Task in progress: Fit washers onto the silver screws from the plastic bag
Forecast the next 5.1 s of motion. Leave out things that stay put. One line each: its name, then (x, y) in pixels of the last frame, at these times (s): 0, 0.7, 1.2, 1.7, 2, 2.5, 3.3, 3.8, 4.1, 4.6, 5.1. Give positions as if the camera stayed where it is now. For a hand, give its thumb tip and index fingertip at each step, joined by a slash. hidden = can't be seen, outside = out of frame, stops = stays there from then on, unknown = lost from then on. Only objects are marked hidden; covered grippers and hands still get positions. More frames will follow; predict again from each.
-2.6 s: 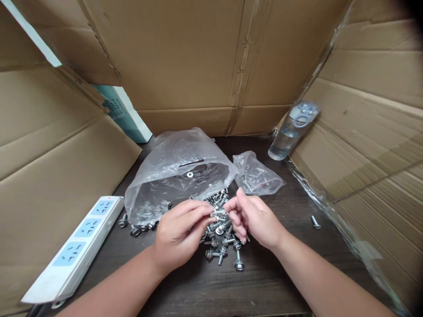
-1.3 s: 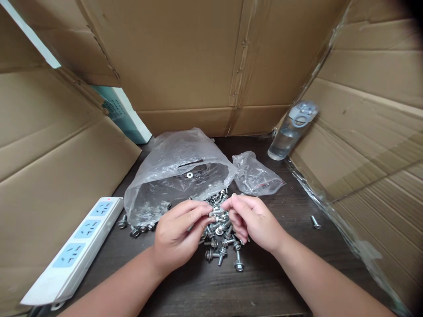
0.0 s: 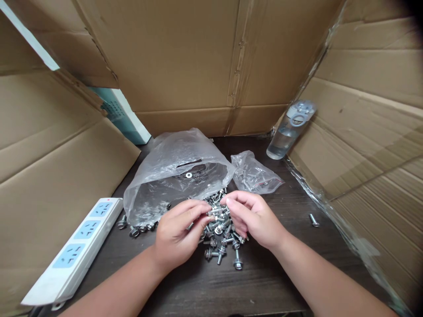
small metal washer: (223, 204) (221, 212) (218, 213) (216, 213) (215, 215) (214, 210) (215, 210) (215, 211) (216, 213) (212, 208) (212, 211)
right hand: (226, 200)/(222, 207) (220, 207)/(226, 225) (222, 215)/(219, 206) (219, 218)/(217, 213) (223, 197)/(228, 218) (219, 217)/(214, 208) (218, 206)/(218, 212) (215, 211)/(216, 212) (216, 201)/(224, 224) (216, 217)/(209, 212) (215, 214)/(211, 220)

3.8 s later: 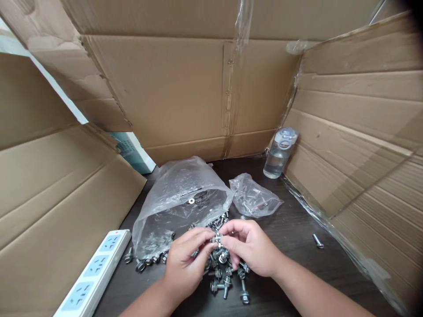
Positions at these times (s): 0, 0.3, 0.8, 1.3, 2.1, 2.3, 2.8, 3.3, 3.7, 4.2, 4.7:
right hand: (218, 238)/(220, 239) (219, 229)/(228, 251) (220, 244)/(213, 239) (219, 242)/(216, 248) (221, 234)/(224, 249) (222, 241)/(218, 236) (220, 239)/(221, 248) (222, 244)/(217, 235) (221, 243)/(219, 240) (222, 230)/(230, 251) (220, 245)/(216, 238)

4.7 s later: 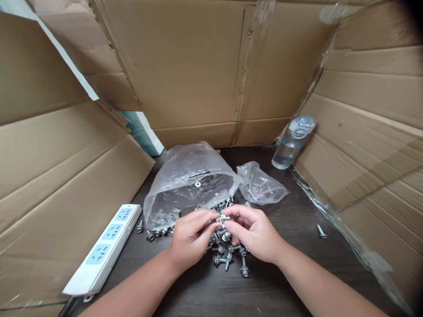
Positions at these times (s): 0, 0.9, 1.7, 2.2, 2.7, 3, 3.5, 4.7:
right hand: (224, 223)/(221, 217) (226, 222)/(223, 216) (229, 209)/(229, 226) (226, 225)/(220, 218) (224, 221)/(222, 225) (227, 212)/(233, 228) (224, 223)/(221, 220) (225, 224)/(220, 219)

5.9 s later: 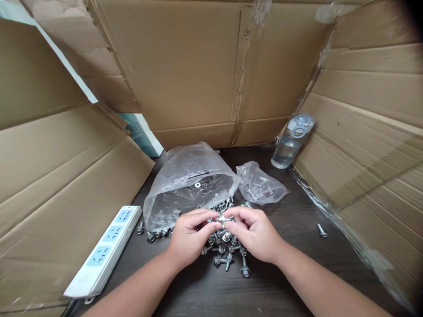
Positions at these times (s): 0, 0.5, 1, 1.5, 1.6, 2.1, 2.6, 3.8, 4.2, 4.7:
right hand: (225, 224)/(221, 220) (225, 217)/(227, 229) (226, 225)/(222, 220) (223, 222)/(226, 232) (223, 219)/(228, 233) (225, 229)/(220, 223) (224, 227)/(219, 225) (226, 227)/(220, 221) (225, 224)/(222, 226) (227, 215)/(232, 231)

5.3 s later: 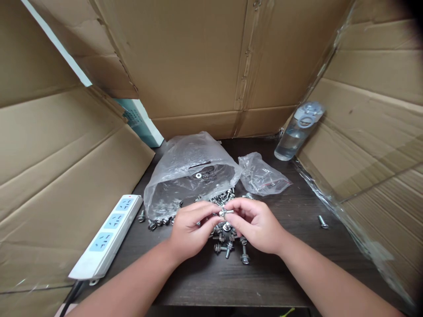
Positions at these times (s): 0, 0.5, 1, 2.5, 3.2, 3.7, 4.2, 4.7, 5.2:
right hand: (225, 215)/(223, 214) (226, 208)/(232, 223) (226, 215)/(222, 213) (226, 214)/(226, 220) (227, 215)/(223, 212) (225, 212)/(231, 226) (228, 210)/(226, 211) (224, 216)/(223, 214) (224, 215)/(222, 214)

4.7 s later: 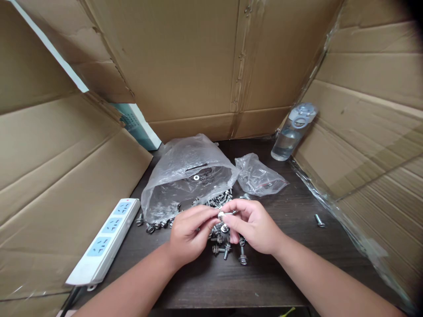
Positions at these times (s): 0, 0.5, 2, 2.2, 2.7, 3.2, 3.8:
silver screw: (320, 221) (320, 221) (320, 221) (320, 221) (320, 221) (299, 214) (274, 206)
left hand: (216, 220)/(225, 215) (216, 219)/(223, 214) (207, 204)/(206, 210) (205, 204)/(199, 217) (214, 207)/(201, 224) (212, 221)/(199, 240) (208, 219)/(202, 234)
right hand: (221, 217)/(220, 216) (221, 216)/(219, 215) (237, 195)/(234, 200) (242, 189)/(240, 199) (254, 189)/(253, 195) (315, 219)/(312, 215) (274, 206)/(264, 197)

